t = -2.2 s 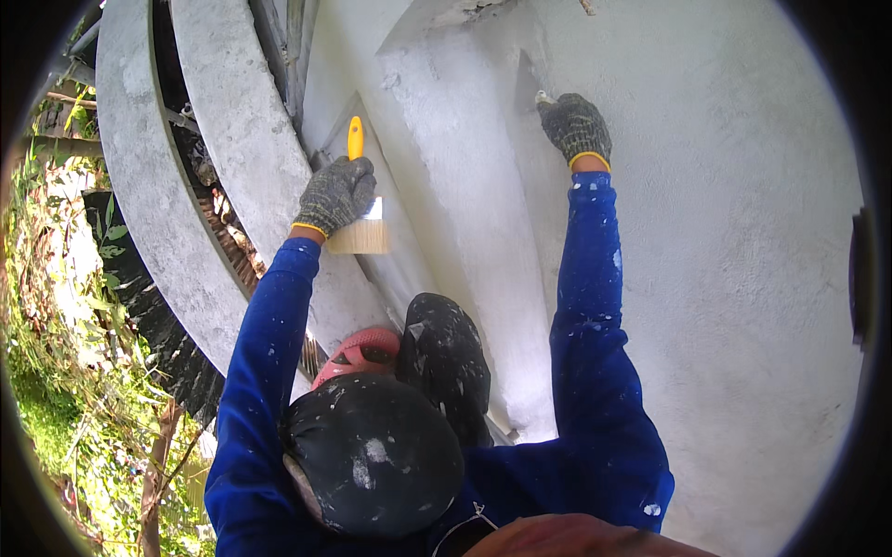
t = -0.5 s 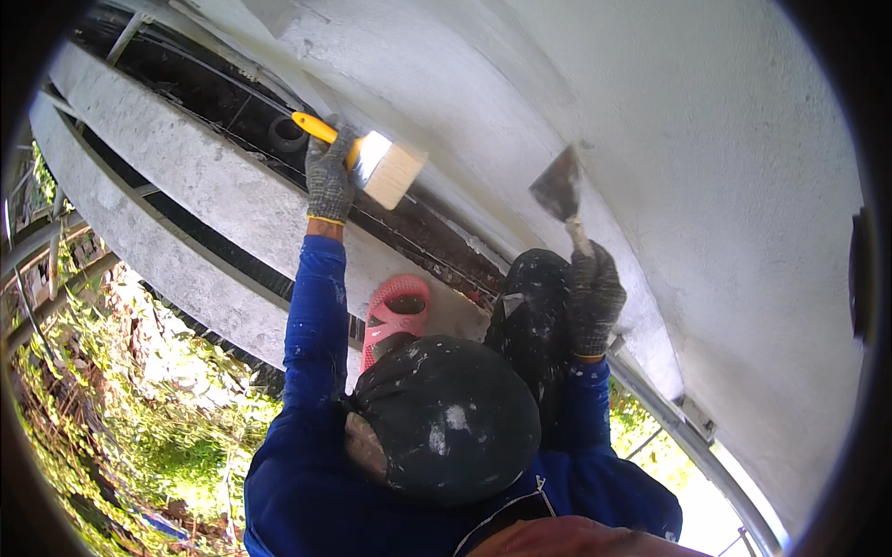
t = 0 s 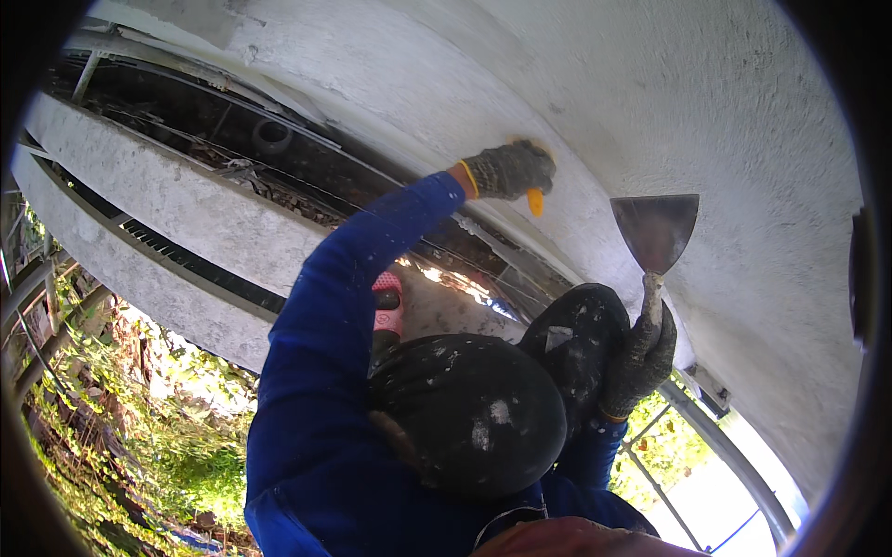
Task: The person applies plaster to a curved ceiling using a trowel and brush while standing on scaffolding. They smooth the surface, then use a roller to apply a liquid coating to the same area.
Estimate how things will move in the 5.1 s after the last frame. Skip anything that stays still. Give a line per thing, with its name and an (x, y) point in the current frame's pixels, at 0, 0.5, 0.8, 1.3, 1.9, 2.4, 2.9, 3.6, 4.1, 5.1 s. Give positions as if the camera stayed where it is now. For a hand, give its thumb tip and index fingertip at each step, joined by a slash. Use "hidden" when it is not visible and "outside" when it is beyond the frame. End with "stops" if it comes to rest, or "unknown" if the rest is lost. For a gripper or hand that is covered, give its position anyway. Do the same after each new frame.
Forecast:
yellow-handled paintbrush: (535, 174) (478, 174) (440, 118) (475, 191) (482, 226) (473, 181) (323, 47) (345, 82) (222, 63) (219, 121)
wide metal scraper trowel: (654, 265) (661, 271) (661, 274) (657, 275) (652, 274) (646, 269) (649, 283) (645, 265) (607, 226) (268, 32)
left hand: (527, 187)/(539, 188) (473, 196)/(480, 189) (440, 144)/(444, 133) (465, 205)/(467, 196) (472, 239)/(476, 232) (466, 199)/(473, 192) (343, 70)/(355, 56) (330, 106)/(341, 92) (233, 67)/(230, 57) (229, 134)/(230, 123)
right hand: (639, 313)/(658, 286) (656, 321)/(664, 302) (652, 319)/(664, 302) (647, 322)/(662, 305) (649, 326)/(661, 309) (646, 323)/(655, 304) (647, 332)/(658, 315) (645, 319)/(653, 298) (616, 276)/(619, 254) (279, 52)/(289, 61)

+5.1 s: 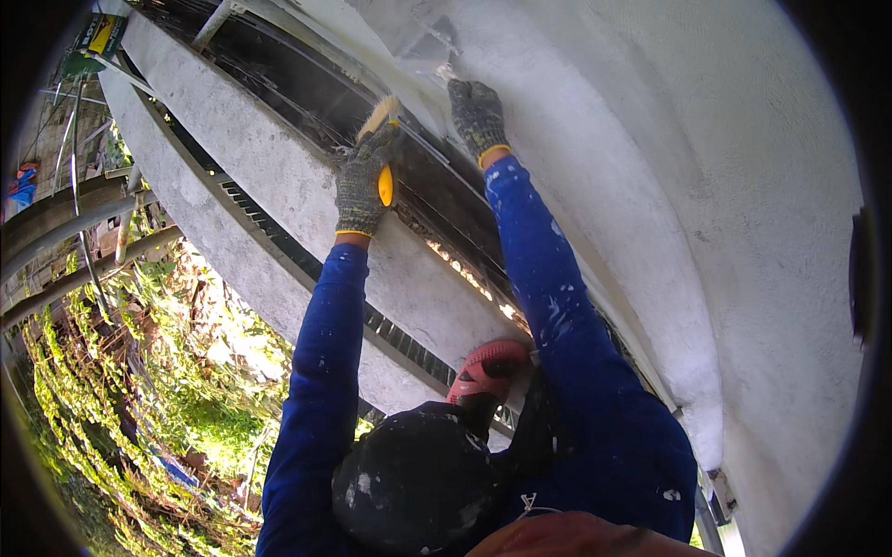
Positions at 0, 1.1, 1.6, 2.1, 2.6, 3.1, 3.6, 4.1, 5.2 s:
yellow-handled paintbrush: (381, 146) (475, 35) (483, 27) (496, 73) (480, 81) (464, 54) (490, 91) (496, 79) (511, 78)
wide metal scraper trowel: (442, 61) (555, 150) (557, 151) (557, 154) (560, 151) (559, 147) (560, 148) (562, 153) (554, 176)
left hand: (388, 163)/(393, 153) (494, 35)/(486, 25) (503, 26)/(490, 15) (512, 104)/(515, 86) (490, 106)/(502, 87) (475, 73)/(477, 50) (495, 115)/(502, 97) (502, 96)/(510, 77) (525, 90)/(534, 81)
right hand: (453, 89)/(457, 99) (583, 177)/(592, 157) (586, 180)/(595, 160) (584, 179)/(593, 158) (587, 177)/(595, 157) (585, 175)/(594, 155) (586, 176)/(595, 155) (587, 176)/(595, 155) (583, 205)/(589, 189)

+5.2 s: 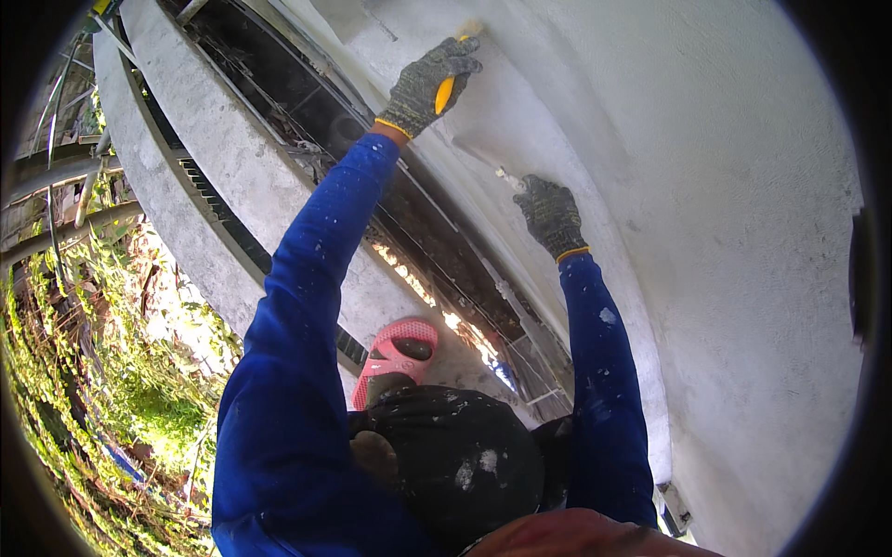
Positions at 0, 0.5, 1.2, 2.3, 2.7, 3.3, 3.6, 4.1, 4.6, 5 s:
yellow-handled paintbrush: (456, 63) (483, 71) (442, 151) (506, 170) (487, 162) (519, 226) (551, 302) (567, 364) (568, 367) (604, 285)
wide metal scraper trowel: (495, 167) (537, 277) (570, 342) (559, 359) (568, 358) (582, 382) (586, 403) (555, 433) (557, 443) (556, 451)
left hand: (467, 75)/(478, 67) (486, 91)/(495, 76) (448, 145)/(454, 131) (507, 168)/(505, 158) (492, 161)/(492, 152) (520, 238)/(522, 227) (555, 303)/(558, 292) (572, 364)/(574, 356) (578, 360)/(577, 354) (612, 286)/(608, 272)
right hand: (521, 198)/(529, 183) (552, 294)/(559, 278) (590, 362)/(597, 351) (578, 382)/(584, 376) (588, 386)/(594, 379) (597, 410)/(604, 405) (594, 435)/(605, 425) (553, 465)/(561, 459) (551, 472)/(551, 466) (548, 477)/(550, 472)

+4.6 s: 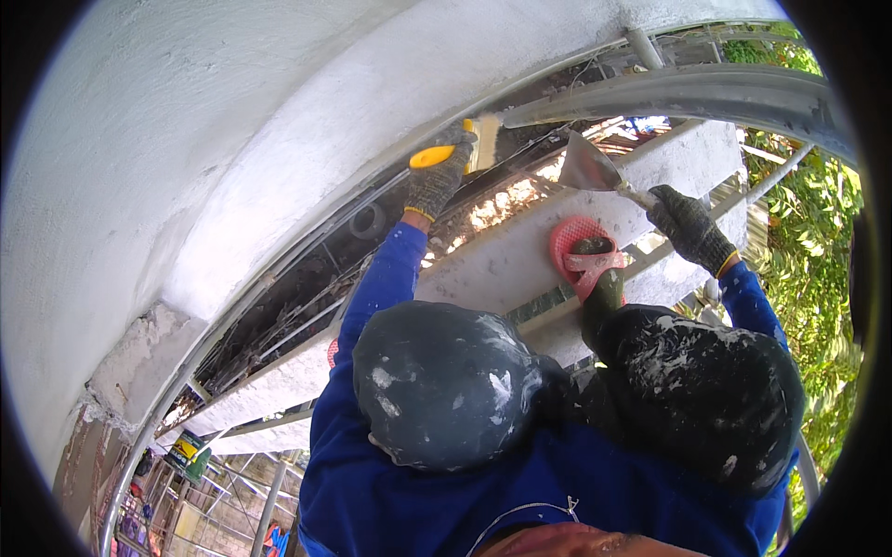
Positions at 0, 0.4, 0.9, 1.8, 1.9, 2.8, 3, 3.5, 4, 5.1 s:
yellow-handled paintbrush: (463, 148) (303, 145) (439, 174) (324, 353) (309, 359) (280, 339) stops
wide metal scraper trowel: (610, 180) (631, 180) (585, 165) (163, 331) (132, 372) (95, 425) (94, 418) (102, 421) (95, 423) (101, 429)
left hand: (448, 135)/(447, 131) (291, 146)/(292, 140) (435, 162)/(440, 161) (303, 351)/(315, 339) (289, 361)/(299, 347) (273, 334)/(274, 331) stops
right hand: (657, 212)/(655, 201) (668, 217)/(668, 204) (629, 195)/(627, 180) (199, 252)/(196, 232) (152, 303)/(152, 283) (91, 402)/(84, 397) stops

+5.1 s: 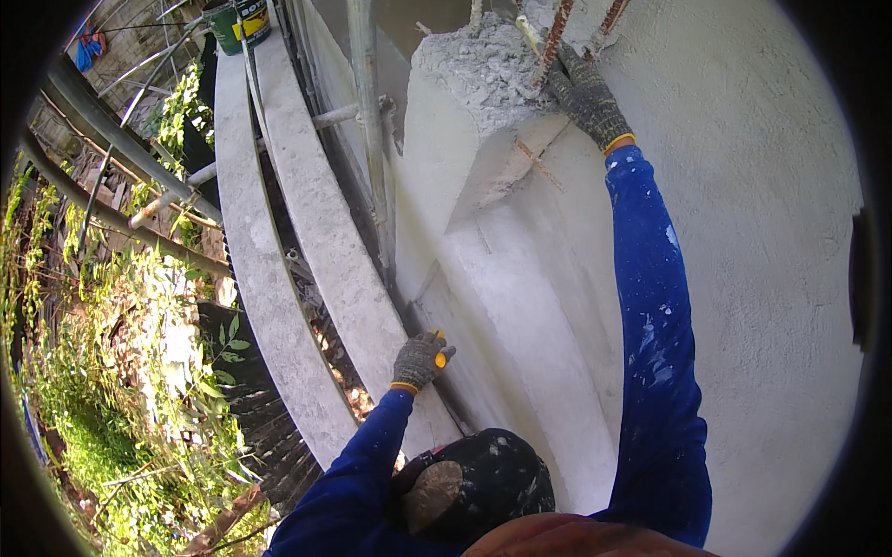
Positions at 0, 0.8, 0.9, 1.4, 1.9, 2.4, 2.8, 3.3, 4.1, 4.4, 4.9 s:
yellow-handled paintbrush: (440, 352) (448, 347) (449, 348) (444, 352) (443, 354) (438, 353) (429, 351) (464, 175) (584, 25) (551, 44) (547, 55)
wide metal scraper trowel: (527, 31) (547, 21) (547, 20) (544, 24) (541, 29) (537, 33) (554, 28) hidden hidden hidden hidden
left hand: (454, 352)/(445, 343) (455, 348)/(445, 340) (456, 346)/(446, 339) (454, 351)/(444, 343) (449, 358)/(452, 350) (448, 356)/(447, 347) (445, 354)/(437, 344) (434, 95)/(459, 128) outside outside (573, 15)/(552, 4)
right hand: (557, 73)/(558, 53) (574, 75)/(581, 54) (578, 74)/(583, 53) (575, 71)/(577, 54) (571, 69)/(577, 72) (566, 76)/(572, 78) (778, 307)/(797, 298) (827, 414)/(835, 408) (823, 413)/(832, 409) (819, 416)/(831, 411) (798, 415)/(817, 412)

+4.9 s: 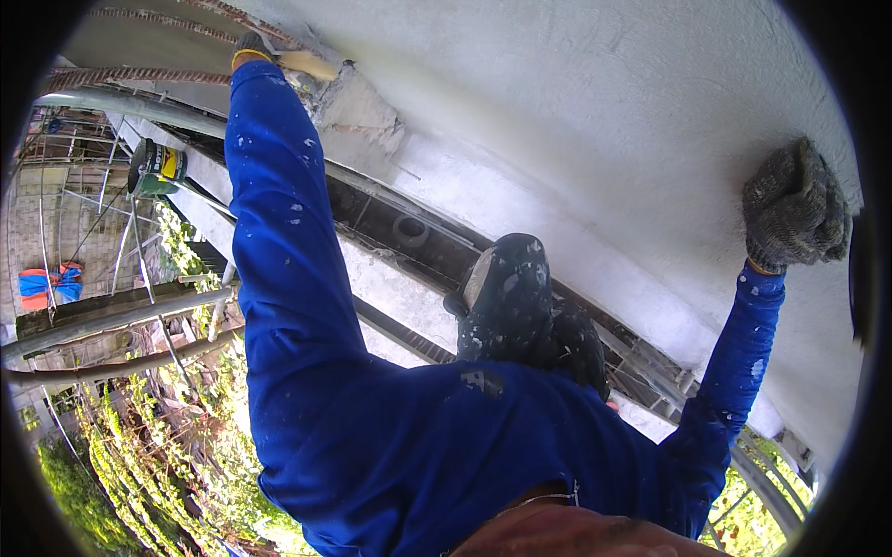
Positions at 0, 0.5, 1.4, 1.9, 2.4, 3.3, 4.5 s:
yellow-handled paintbrush: (293, 60) (300, 74) (287, 71) (284, 73) (263, 76) stops
left hand: (276, 21)/(262, 29) (274, 21)/(260, 27) (277, 26)/(264, 29) (270, 33)/(258, 35) (260, 37)/(248, 34) unknown
right hand: (777, 160)/(800, 149) (773, 144)/(801, 131) (780, 182)/(803, 164) (798, 185)/(803, 155) (779, 133)/(796, 120) (762, 110)/(787, 106) unknown

